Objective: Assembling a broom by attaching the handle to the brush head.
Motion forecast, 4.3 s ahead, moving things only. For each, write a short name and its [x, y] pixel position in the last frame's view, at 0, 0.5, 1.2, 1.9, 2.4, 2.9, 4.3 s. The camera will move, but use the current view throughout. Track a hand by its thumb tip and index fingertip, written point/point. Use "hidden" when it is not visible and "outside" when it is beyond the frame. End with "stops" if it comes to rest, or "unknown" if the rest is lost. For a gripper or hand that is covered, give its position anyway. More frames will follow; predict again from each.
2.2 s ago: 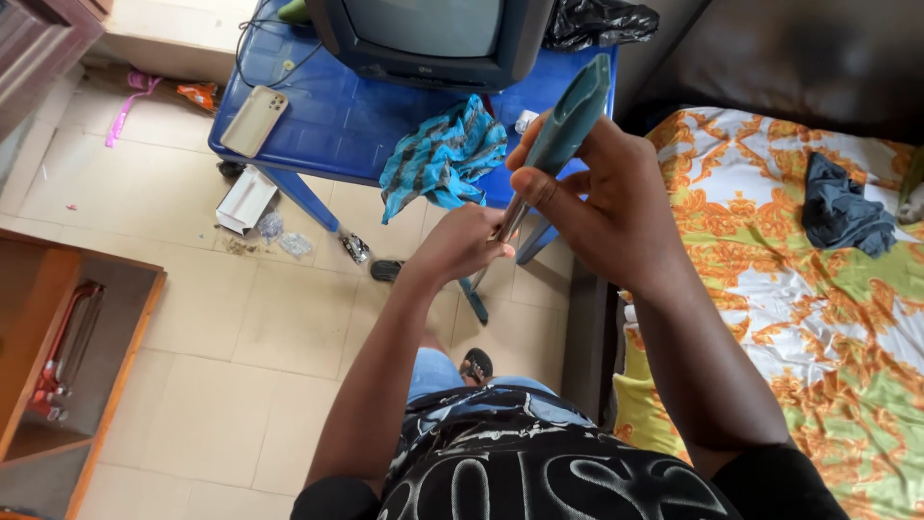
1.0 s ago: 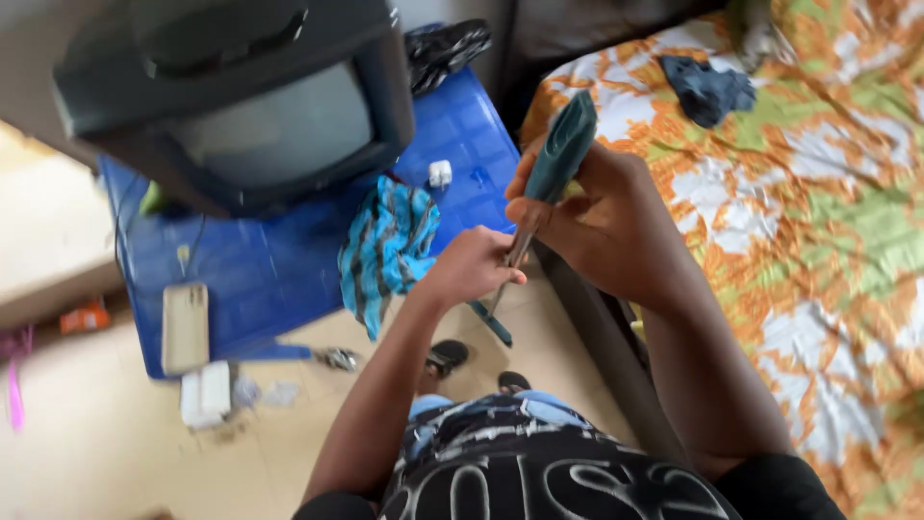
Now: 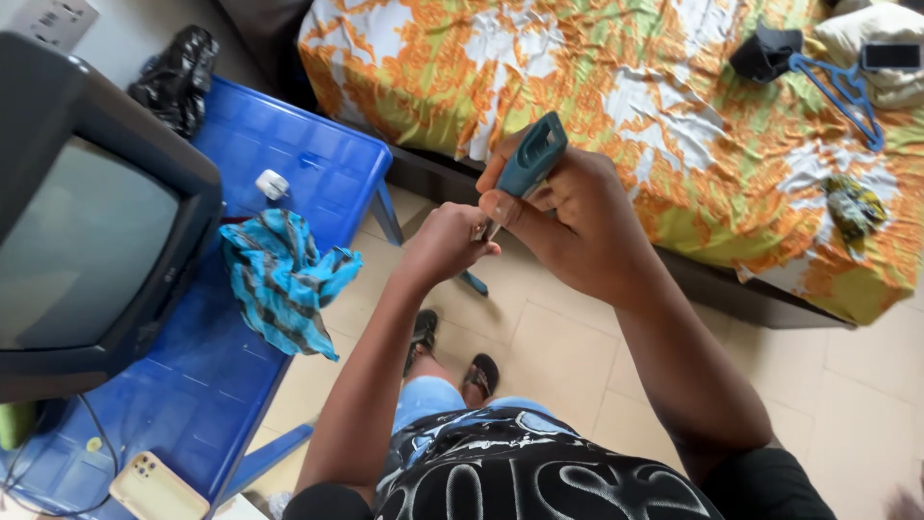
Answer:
broom with metal pole and teal grip: [492, 228] [503, 224] [449, 243] [401, 255] [409, 259] [427, 255] [381, 488]
left hand: [498, 254]/[479, 237] [517, 251]/[511, 239] [472, 246]/[467, 232] [442, 246]/[432, 228] [440, 254]/[427, 234] [445, 269]/[438, 254] [407, 452]/[397, 435]
right hand: [485, 201]/[496, 189] [486, 252]/[503, 232] [441, 262]/[448, 239] [395, 275]/[393, 249] [409, 285]/[397, 261] [413, 290]/[413, 275] outside

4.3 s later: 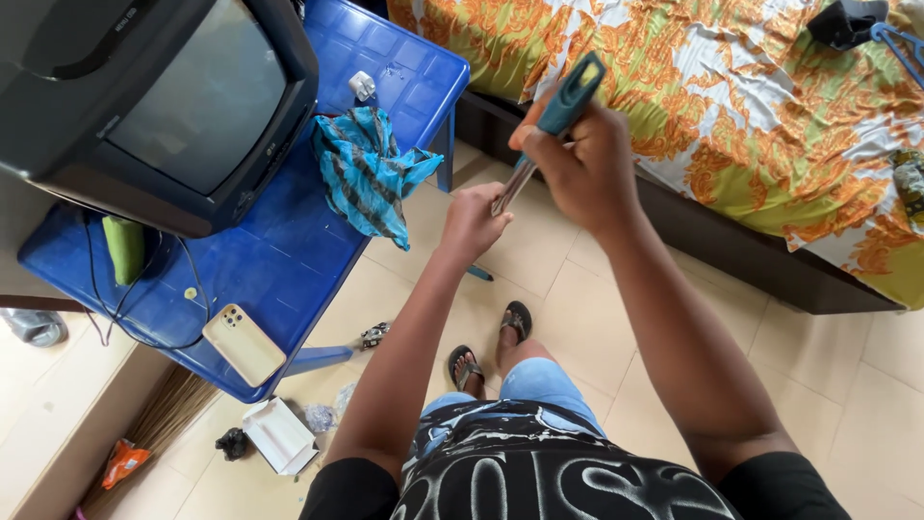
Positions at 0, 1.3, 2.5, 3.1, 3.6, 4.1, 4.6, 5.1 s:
broom with metal pole and teal grip: [515, 185] [577, 186] [630, 240] [659, 263] [598, 301] [541, 350] [544, 372] [575, 381]
left hand: [511, 215]/[504, 198] [562, 224]/[562, 208] [579, 269]/[570, 262] [618, 258]/[611, 252] [577, 294]/[569, 289] [517, 347]/[514, 340] [512, 364]/[512, 361] [560, 358]/[555, 345]
right hand: [531, 130]/[531, 132] [588, 207]/[606, 206] [742, 188]/[744, 175] [751, 264]/[762, 250] [635, 315]/[656, 303] [575, 381]/[585, 363] [602, 408]/[614, 370] [605, 450]/[627, 421]

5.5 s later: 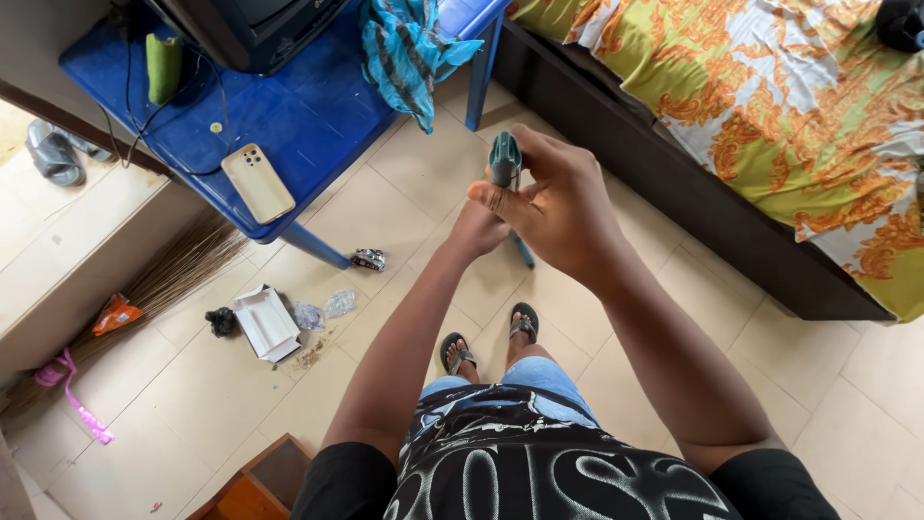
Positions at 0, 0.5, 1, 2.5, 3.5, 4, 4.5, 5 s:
broom with metal pole and teal grip: [502, 173] [495, 204] [478, 198] [675, 136] [691, 134] [661, 121] [619, 74] [582, 22]
left hand: [522, 216]/[531, 191] [490, 235]/[488, 225] [458, 237]/[457, 228] [665, 185]/[664, 173] [685, 180]/[685, 170] [652, 172]/[652, 158] [587, 129]/[585, 117] [549, 97]/[550, 84]
right hand: [474, 188]/[500, 169] [491, 165]/[509, 151] [502, 151]/[527, 119] [804, 429]/[745, 404] unknown

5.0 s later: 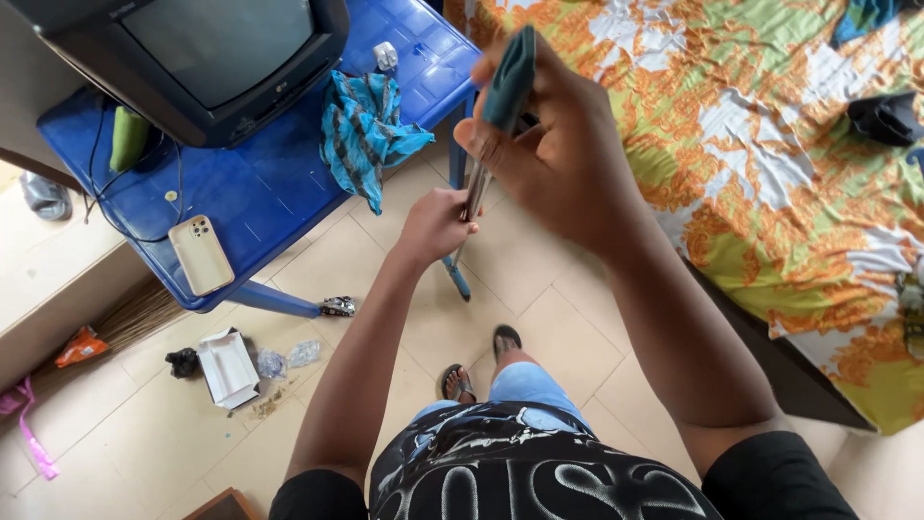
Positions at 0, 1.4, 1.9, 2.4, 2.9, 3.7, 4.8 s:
broom with metal pole and teal grip: [476, 191] [405, 131] [371, 143] [348, 185] [375, 171] [586, 162] [731, 121]
left hand: [475, 226]/[476, 213] [445, 139]/[440, 128] [422, 174]/[402, 146] [380, 221]/[380, 218] [399, 220]/[398, 212] [566, 209]/[563, 198] [681, 162]/[677, 161]
right hand: [466, 121]/[499, 67] [417, 121]/[427, 84] [358, 143]/[370, 106] [283, 130]/[302, 112] [322, 90]/[340, 57] [601, 109]/[619, 97] [729, 95]/[760, 83]

